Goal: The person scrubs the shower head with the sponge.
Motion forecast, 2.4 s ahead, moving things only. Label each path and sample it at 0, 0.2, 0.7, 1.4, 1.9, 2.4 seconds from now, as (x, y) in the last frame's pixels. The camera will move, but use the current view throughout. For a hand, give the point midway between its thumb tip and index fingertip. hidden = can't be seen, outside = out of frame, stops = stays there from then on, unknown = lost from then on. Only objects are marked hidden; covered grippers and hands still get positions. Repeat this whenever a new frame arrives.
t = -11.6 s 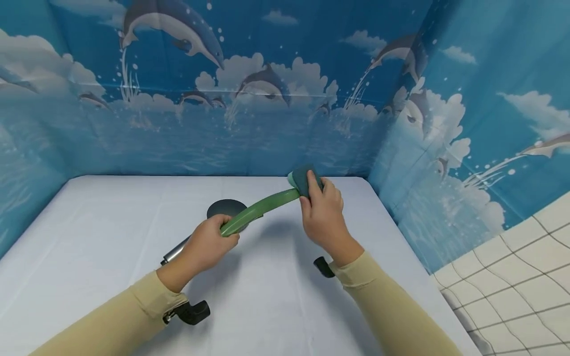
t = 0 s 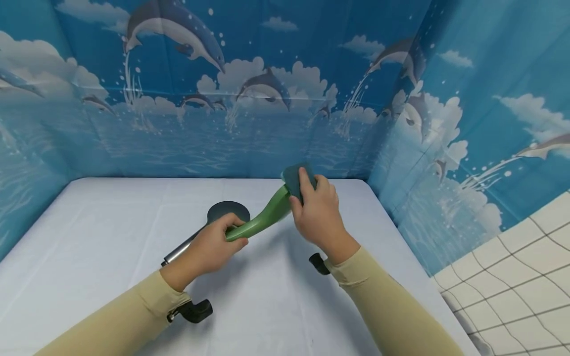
green shower head with white face: (267, 217) (263, 218) (266, 218) (267, 211) (264, 208) (262, 204)
dark green sponge: (298, 181) (275, 195) (281, 193) (300, 180) (299, 181) (296, 184)
right hand: (302, 185) (290, 194) (292, 194) (304, 186) (301, 186) (298, 190)

